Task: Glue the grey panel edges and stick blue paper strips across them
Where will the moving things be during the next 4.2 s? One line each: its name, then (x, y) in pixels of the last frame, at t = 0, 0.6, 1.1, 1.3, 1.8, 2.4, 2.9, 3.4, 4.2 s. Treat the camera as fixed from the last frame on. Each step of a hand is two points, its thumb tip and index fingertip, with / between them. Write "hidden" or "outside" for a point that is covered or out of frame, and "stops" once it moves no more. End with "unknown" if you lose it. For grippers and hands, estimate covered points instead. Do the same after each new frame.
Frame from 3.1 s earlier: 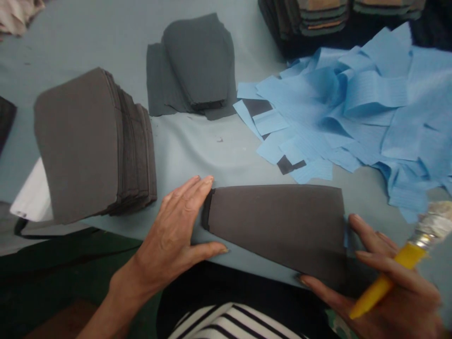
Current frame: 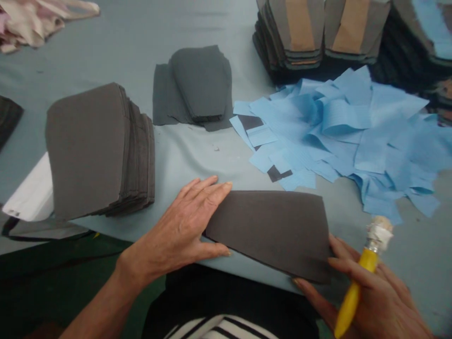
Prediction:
yellow-handled glue brush: hidden (365, 273) (370, 285) (367, 286) (437, 297) (331, 251) (334, 248) (327, 248) (326, 247)
left hand: (227, 250)/(232, 187) (260, 254)/(283, 193) (256, 242)/(298, 202) (256, 244)/(300, 204) (303, 294)/(312, 228) (282, 262)/(280, 236) (278, 269)/(278, 237) (239, 247)/(247, 199) (222, 253)/(221, 183)

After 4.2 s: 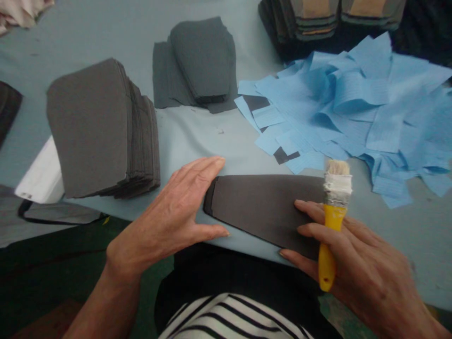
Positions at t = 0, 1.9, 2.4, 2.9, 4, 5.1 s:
yellow-handled glue brush: (333, 223) (273, 200) (276, 198) (279, 197) (440, 197) outside
left hand: (228, 232)/(226, 163) (289, 247)/(286, 221) (286, 250)/(288, 226) (293, 251)/(286, 218) (289, 247)/(284, 219) (276, 237)/(282, 213)
right hand: (291, 242)/(302, 234) (260, 182)/(247, 206) unknown

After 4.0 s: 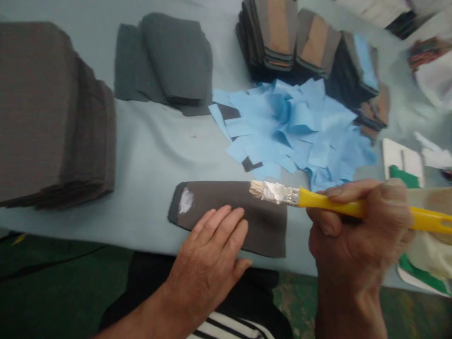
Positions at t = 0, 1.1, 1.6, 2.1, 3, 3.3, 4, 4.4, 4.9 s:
yellow-handled glue brush: (350, 205) (369, 244) (360, 246) (397, 229) (437, 296) (446, 313) outside outside outside
left hand: (252, 251)/(249, 224) (242, 242)/(247, 219) (242, 243)/(247, 219) (242, 247)/(256, 233) outside/(344, 307) outside/(374, 331) outside/(409, 336) outside/(417, 335) (386, 324)/(399, 338)
right hand: (401, 183)/(346, 211) (368, 223)/(331, 235) (360, 225)/(328, 237) outside/(391, 225) outside/(430, 283) outside outside outside unknown

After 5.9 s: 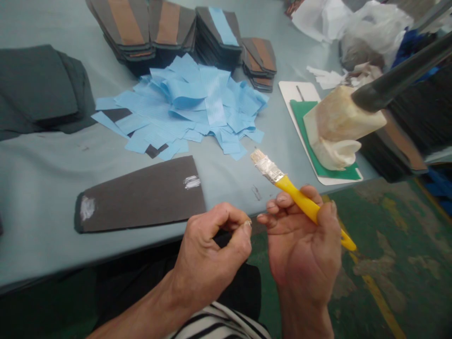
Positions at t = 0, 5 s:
yellow-handled glue brush: (302, 200) (272, 178)
left hand: (245, 224)/(248, 238) (248, 226)/(257, 223)
right hand: (333, 198)/(304, 192) (246, 191)/(235, 203)

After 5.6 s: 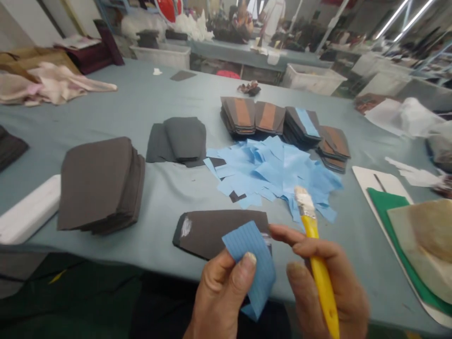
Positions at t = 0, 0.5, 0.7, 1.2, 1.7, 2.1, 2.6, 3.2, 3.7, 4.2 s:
yellow-handled glue brush: (316, 256) (240, 229) (225, 220) (214, 219) (202, 222) (210, 215) (207, 212) stops
blue paper strip: (254, 264) (212, 234) (204, 230) (201, 235) (186, 242) (199, 241) (201, 236) stops
left hand: (252, 257)/(261, 241) (208, 238)/(232, 229) (204, 236)/(225, 223) (223, 246)/(225, 267) (181, 232)/(194, 252) (188, 270)/(192, 253) (187, 268)/(190, 253) (186, 267)/(190, 254) stops
right hand: (281, 258)/(287, 255) (213, 235)/(222, 245) (204, 229)/(212, 237) (199, 225)/(203, 230) (183, 237)/(189, 236) (196, 227)/(200, 226) (193, 225)/(198, 224) stops

